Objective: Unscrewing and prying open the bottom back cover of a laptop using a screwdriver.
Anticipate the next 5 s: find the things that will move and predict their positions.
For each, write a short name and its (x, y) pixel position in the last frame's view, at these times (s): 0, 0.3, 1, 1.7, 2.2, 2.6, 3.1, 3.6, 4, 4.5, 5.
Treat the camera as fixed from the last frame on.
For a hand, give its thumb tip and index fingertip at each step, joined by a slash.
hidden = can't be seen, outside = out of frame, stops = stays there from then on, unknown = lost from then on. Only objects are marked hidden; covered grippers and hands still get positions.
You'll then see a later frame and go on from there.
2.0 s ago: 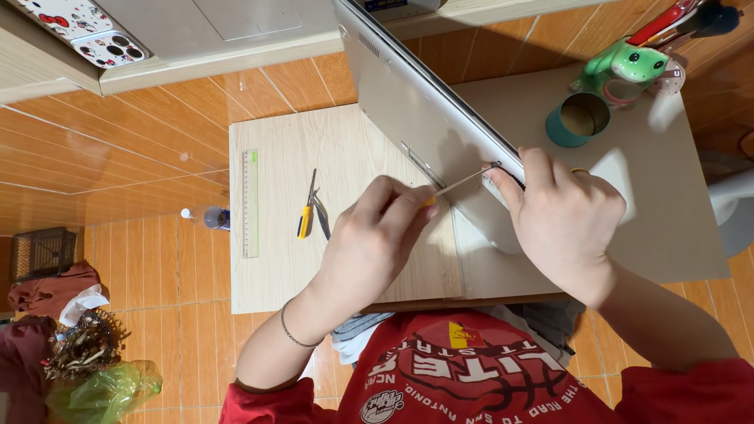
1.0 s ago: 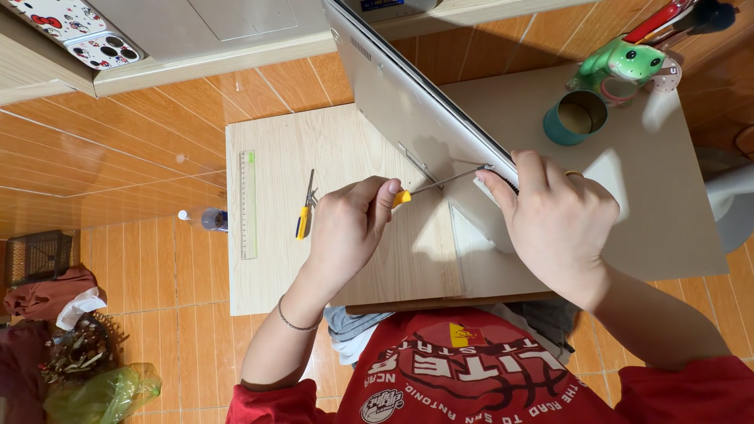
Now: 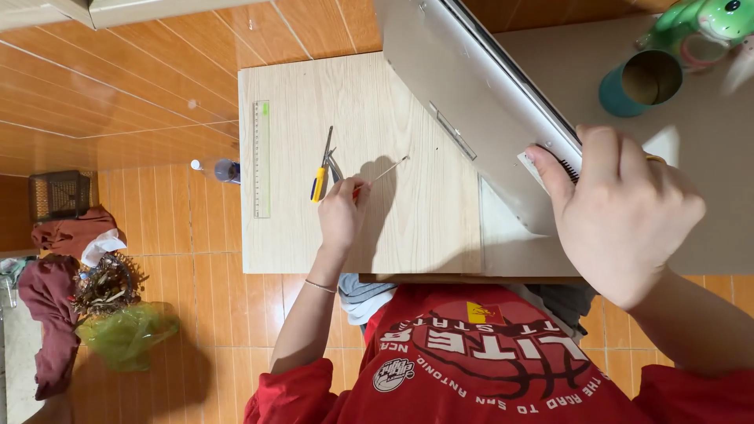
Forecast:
silver laptop: (483, 106) (484, 104) (487, 100) (545, 138) (573, 149) (565, 154) (566, 151) (556, 146) (557, 149) (547, 149) (550, 137)
red and yellow screwdriver: (366, 186) (365, 185) (368, 181) (372, 175) (372, 175) (372, 175) (372, 175) (372, 175) (372, 175) (372, 175) (355, 174)
left hand: (369, 183)/(361, 184) (367, 185)/(360, 188) (461, 131)/(464, 71) (464, 95)/(443, 10) (426, 103)/(416, 34) (421, 106)/(414, 51) (424, 108)/(413, 57) (443, 132)/(439, 98) (450, 130)/(444, 97) (389, 156)/(380, 143) (344, 181)/(350, 169)
right hand: (530, 156)/(589, 145) (533, 153)/(596, 147) (539, 164)/(592, 146) (624, 181)/(681, 150) (532, 147)/(573, 103) (507, 139)/(540, 113) (513, 138)/(551, 117) (512, 146)/(547, 116) (498, 158)/(548, 117) (517, 121)/(546, 129) (515, 107)/(548, 120)

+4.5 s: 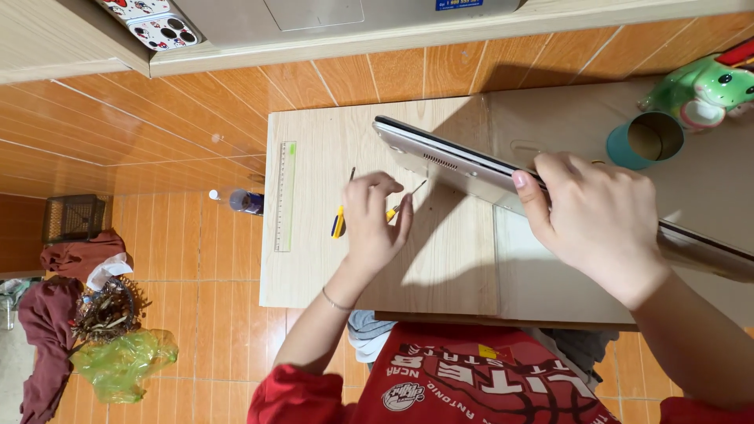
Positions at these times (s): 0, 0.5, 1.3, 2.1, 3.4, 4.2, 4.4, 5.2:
red and yellow screwdriver: (394, 211) (374, 212) (380, 219) (382, 210) stops
black and yellow screwdriver: (343, 208) (343, 208) (343, 208) (324, 195) (428, 191) (436, 170) (438, 164) (300, 209)
left hand: (406, 198)/(399, 187) (362, 217)/(368, 207) (377, 230)/(379, 215) (324, 202)/(316, 185) (389, 221)/(413, 193) (425, 214)/(425, 205) (381, 223)/(391, 204) (302, 219)/(300, 207)
right hand: (521, 176)/(546, 183) (519, 164)/(548, 176) (517, 167)/(548, 180) (512, 163)/(543, 175) (492, 192)/(547, 178) (493, 193)/(544, 176) (490, 193)/(546, 173) (478, 190)/(532, 176)

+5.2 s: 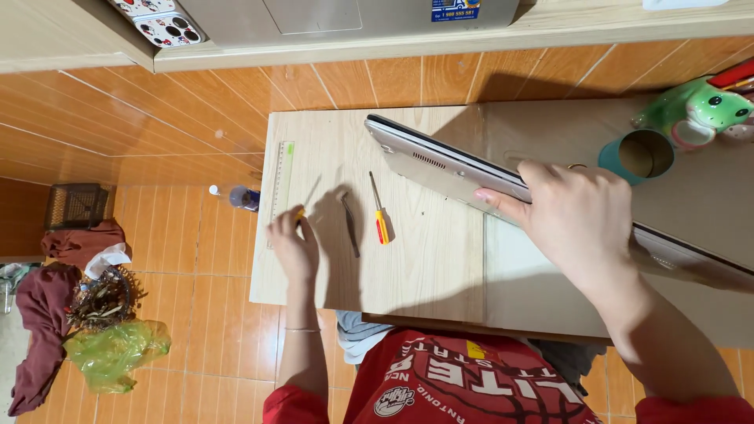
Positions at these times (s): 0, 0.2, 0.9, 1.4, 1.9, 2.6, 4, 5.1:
silver laptop: (544, 203) (549, 200) (561, 206) (556, 206) (564, 207) (565, 193) (583, 198) (593, 205)
black and yellow screwdriver: (302, 210) (321, 211) hidden hidden (326, 212) stops
left hand: (303, 219)/(301, 208) (317, 221)/(316, 206) (439, 167)/(435, 129) (440, 170)/(434, 133) (461, 186)/(469, 141) (511, 139)/(490, 138) (540, 123)/(511, 141) (636, 217)/(575, 182)
right hand: (478, 200)/(532, 189) (480, 195)/(542, 198) (487, 194)/(513, 148) (485, 189)/(514, 161) (483, 207)/(516, 149) (487, 185)/(550, 178) (557, 200)/(613, 192) (659, 224)/(701, 202)

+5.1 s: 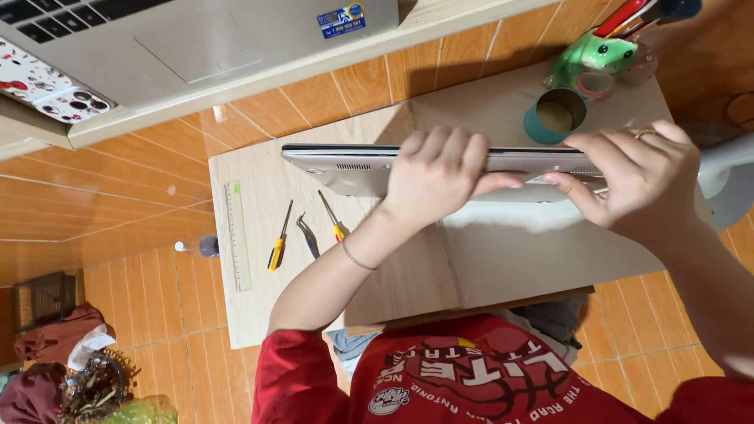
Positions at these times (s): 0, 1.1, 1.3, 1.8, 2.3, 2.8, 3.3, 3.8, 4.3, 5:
silver laptop: (489, 174) (477, 176) (483, 173) (465, 175) (466, 171) (471, 176) (459, 176) (475, 165) (481, 155) (464, 157)
red and yellow screwdriver: (336, 224) (336, 224) (336, 224) (336, 224) (336, 224) (336, 224) (336, 224) (332, 225) (316, 246) (354, 265)
left hand: (522, 176)/(462, 159) (361, 120)/(354, 143) (366, 122)/(358, 141) (241, 134)/(291, 158) (235, 151)/(284, 153) (313, 100)/(324, 141) (375, 142)/(356, 145) (350, 237)/(330, 223) (316, 256)/(309, 246) (355, 274)/(350, 264)
right hand: (551, 175)/(576, 147) (540, 178)/(568, 144) (407, 202)/(439, 129) (380, 188)/(429, 162) (378, 184)/(429, 157) (383, 181)/(434, 156) (388, 176)/(429, 146) (386, 170)/(429, 136) (394, 159)/(439, 118) (412, 159)/(447, 120)

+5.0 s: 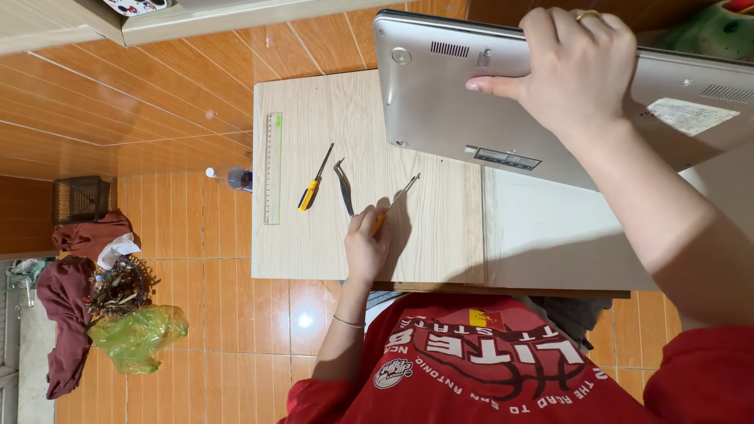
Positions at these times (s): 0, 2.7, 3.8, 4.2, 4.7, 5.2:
silver laptop: (554, 104) (536, 152) (537, 191) (521, 193) stops
red and yellow screwdriver: (386, 212) (400, 278) (401, 284) (401, 282) (396, 277) (394, 283)
left hand: (386, 221)/(383, 209) (398, 279)/(391, 276) (395, 286)/(393, 273) stops
right hand: (488, 98)/(548, 53) (529, 84)/(557, 71) (499, 123)/(535, 127) (483, 127)/(516, 110) (483, 127)/(512, 114) (487, 130)/(511, 124)

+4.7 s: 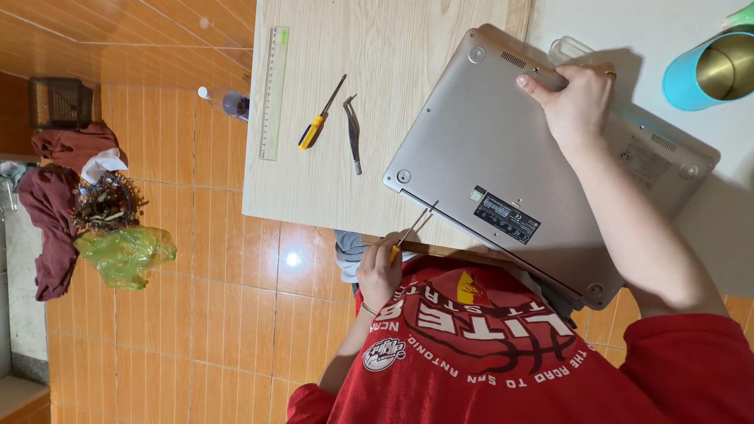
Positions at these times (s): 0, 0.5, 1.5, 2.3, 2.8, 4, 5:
silver laptop: (551, 163) (548, 166) (548, 178) stops
red and yellow screwdriver: (399, 245) (397, 251) (487, 83) (446, 65) (450, 72) (467, 98) (468, 101)
left hand: (396, 250)/(394, 241) (395, 253)/(393, 245) (495, 102)/(490, 99) (464, 77)/(457, 77) (464, 80)/(459, 80) (463, 107)/(459, 99) (466, 111)/(459, 102)
right hand: (521, 86)/(558, 74) (525, 90)/(554, 86) (511, 108)/(511, 83) (549, 68)/(552, 59) (538, 61)/(536, 54) (547, 76)/(538, 70) (544, 79)/(538, 71)

